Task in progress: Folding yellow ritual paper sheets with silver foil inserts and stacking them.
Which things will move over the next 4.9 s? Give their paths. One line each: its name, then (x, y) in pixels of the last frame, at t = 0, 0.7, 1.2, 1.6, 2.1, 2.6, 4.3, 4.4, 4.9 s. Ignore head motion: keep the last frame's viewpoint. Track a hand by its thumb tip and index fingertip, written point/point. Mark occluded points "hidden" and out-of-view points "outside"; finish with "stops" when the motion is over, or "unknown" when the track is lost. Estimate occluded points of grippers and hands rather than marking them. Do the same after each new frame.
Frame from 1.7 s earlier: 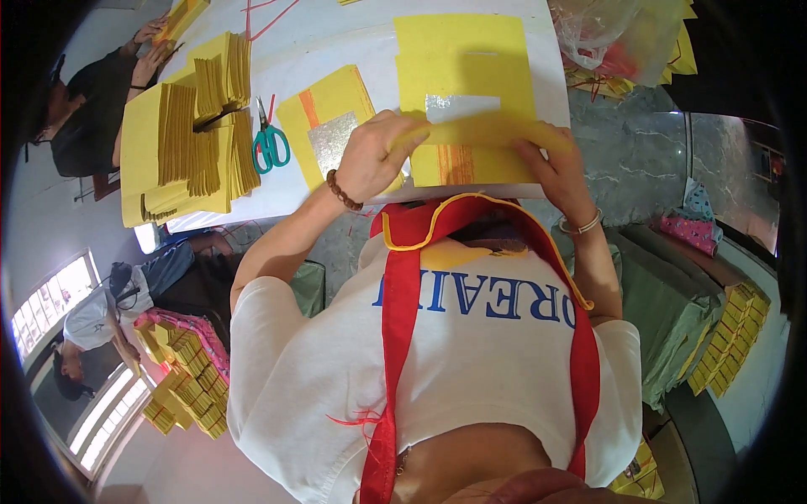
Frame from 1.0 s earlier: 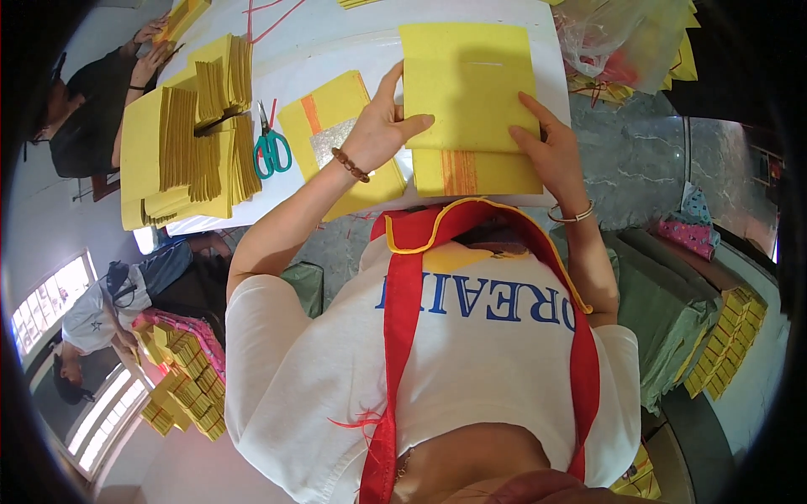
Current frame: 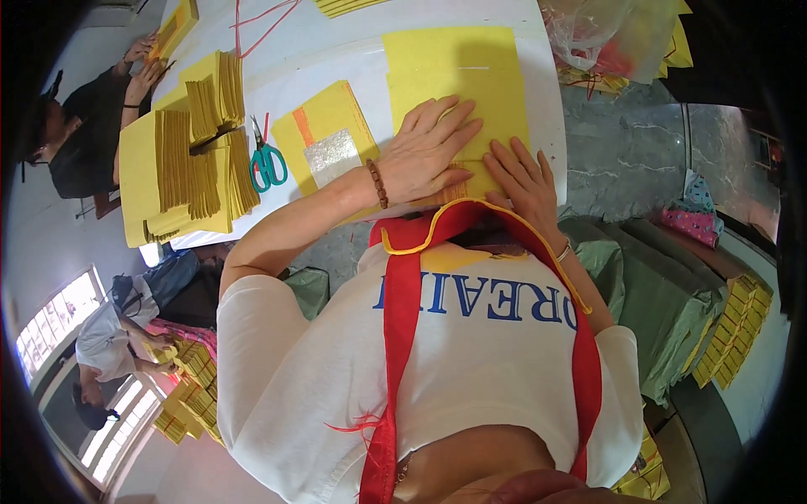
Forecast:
yellow foil paper bundle (first): (469, 113) outside outside outside outside stops
left hand: (468, 175)/(478, 121) outside outside outside (444, 179)/(468, 157) (443, 178)/(447, 163) (441, 191)/(478, 179) (445, 202)/(474, 176) (447, 196)/(467, 174)
right hand: (488, 192)/(487, 157) (518, 159)/(519, 133) (519, 157)/(518, 143) (520, 154)/(518, 137) (520, 147)/(519, 128) (548, 137)/(520, 131) (522, 146)/(518, 127) stops

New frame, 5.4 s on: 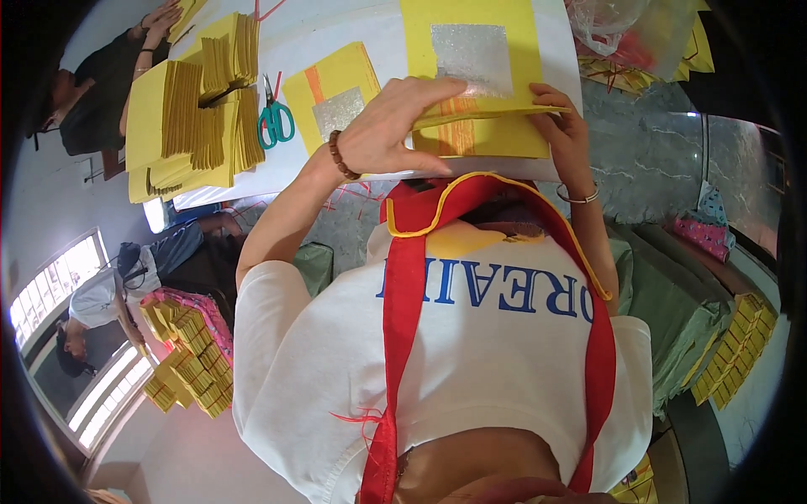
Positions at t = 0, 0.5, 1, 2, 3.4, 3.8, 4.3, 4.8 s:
yellow foil paper bundle (second): (472, 63) (479, 101) (479, 79) (473, 74) (472, 66) (473, 66) (479, 66) (478, 60)
left hand: (446, 145)/(462, 93) (412, 136)/(450, 120) (430, 87)/(434, 81) (426, 65)/(410, 36) (476, 133)/(483, 91) (466, 126)/(484, 98) (471, 120)/(488, 77) (481, 103)/(491, 84)
right hand: (532, 114)/(534, 101) (532, 134)/(531, 108) (527, 95)/(530, 72) (518, 76)/(524, 54) (470, 126)/(492, 77) (470, 126)/(494, 77) (480, 122)/(501, 75) (526, 97)/(522, 70)

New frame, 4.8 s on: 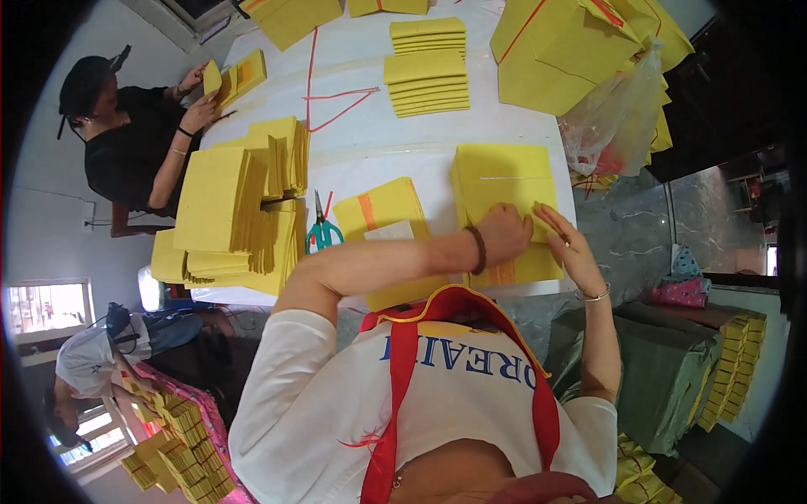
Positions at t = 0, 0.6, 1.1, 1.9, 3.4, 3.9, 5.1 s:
yellow foil paper bundle (second): (509, 204) (434, 57) (432, 74) (430, 76) hidden hidden hidden
stack of folded yellow papers: (426, 84) (426, 84) (435, 87) (433, 86) (448, 64) (443, 82) (441, 86)
left hand: (510, 239)/(518, 223) (417, 72)/(434, 56) (428, 91)/(427, 76) (413, 82)/(418, 90) (408, 76)/(382, 54) (435, 102)/(408, 57) (409, 85)/(407, 92)
right hand: (547, 235)/(541, 211) (573, 171)/(569, 157) (460, 72)/(471, 79) (462, 87)/(465, 88) (473, 95)/(466, 83) (460, 107)/(464, 57) (467, 81)/(465, 83)

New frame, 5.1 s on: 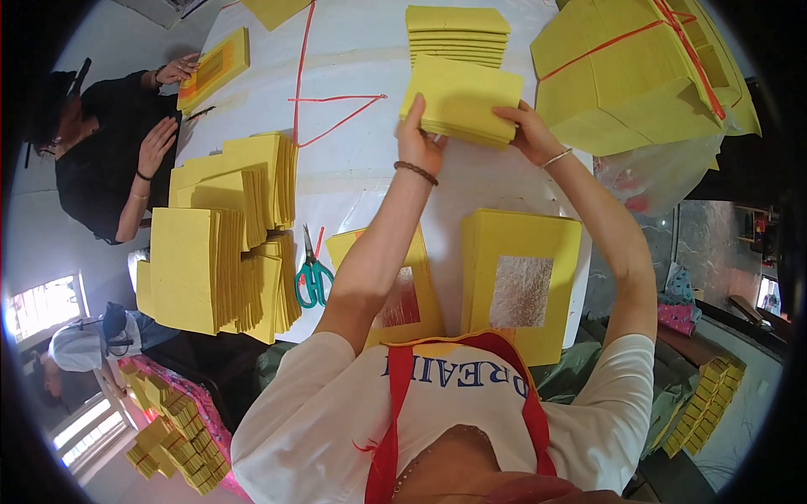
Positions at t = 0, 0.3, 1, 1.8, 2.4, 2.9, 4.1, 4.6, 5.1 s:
yellow foil paper bundle (third): (522, 289) (522, 289) (522, 289) (522, 289) (518, 285) (505, 275) (519, 335) (518, 328) (515, 311)
large pile of yellow sheets with silver foil: (517, 290) (517, 290) (517, 290) (517, 290) (517, 288) (505, 278) (510, 372) stops
left hand: (422, 97)/(418, 98) (433, 97)/(401, 94) (428, 89)/(409, 85) (380, 103)/(386, 107) (463, 264)/(461, 231) (445, 249)/(443, 222) (471, 340)/(468, 332) (467, 322)/(463, 322) (466, 313)/(463, 314)
right hand: (497, 102)/(493, 98) (494, 96)/(486, 97) (489, 80)/(484, 79) (539, 110)/(546, 94) (563, 277)/(560, 250) (557, 259)/(539, 236) (554, 335)/(533, 316) (544, 340)/(534, 315) (535, 318)/(532, 302)

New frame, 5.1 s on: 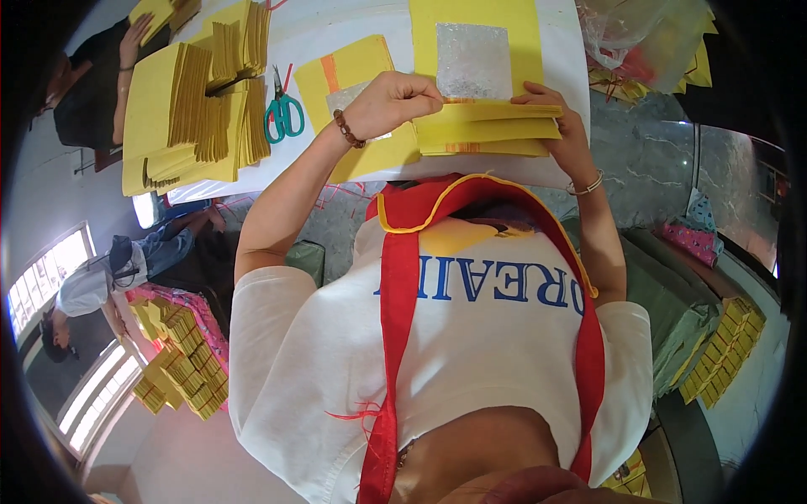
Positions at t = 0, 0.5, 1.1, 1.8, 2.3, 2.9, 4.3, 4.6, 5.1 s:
yellow foil paper bundle (third): (475, 63) (475, 60) (491, 126) (475, 78) (476, 82) (478, 84) outside stops
left hand: (433, 105)/(432, 112) (428, 115)/(448, 84) (429, 144)/(443, 121) (436, 83)/(426, 83) (493, 118)/(500, 72) (488, 125)/(496, 81) outside outside outside
right hand: (525, 126)/(517, 102) (527, 117)/(521, 100) (532, 147)/(526, 127) (522, 93)/(528, 74) (518, 99)/(526, 81) (492, 158)/(498, 117) (514, 132)/(516, 111) stops

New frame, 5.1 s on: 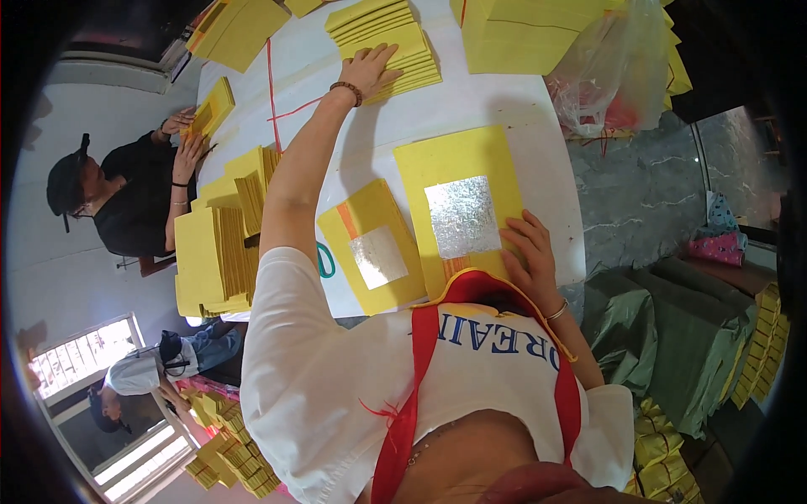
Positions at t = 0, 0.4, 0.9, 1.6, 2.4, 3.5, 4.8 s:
left hand: (401, 74)/(394, 47) (399, 79)/(397, 39) (393, 78)/(399, 38) (394, 79)/(402, 45) (450, 294)/(457, 272) (442, 262)/(443, 257) (448, 268)/(459, 254)
right hand: (507, 254)/(504, 234) (505, 254)/(504, 234) (504, 254)/(503, 234) (505, 254)/(503, 234) (515, 239)/(508, 224) (519, 252)/(511, 219) (526, 235)/(517, 210)

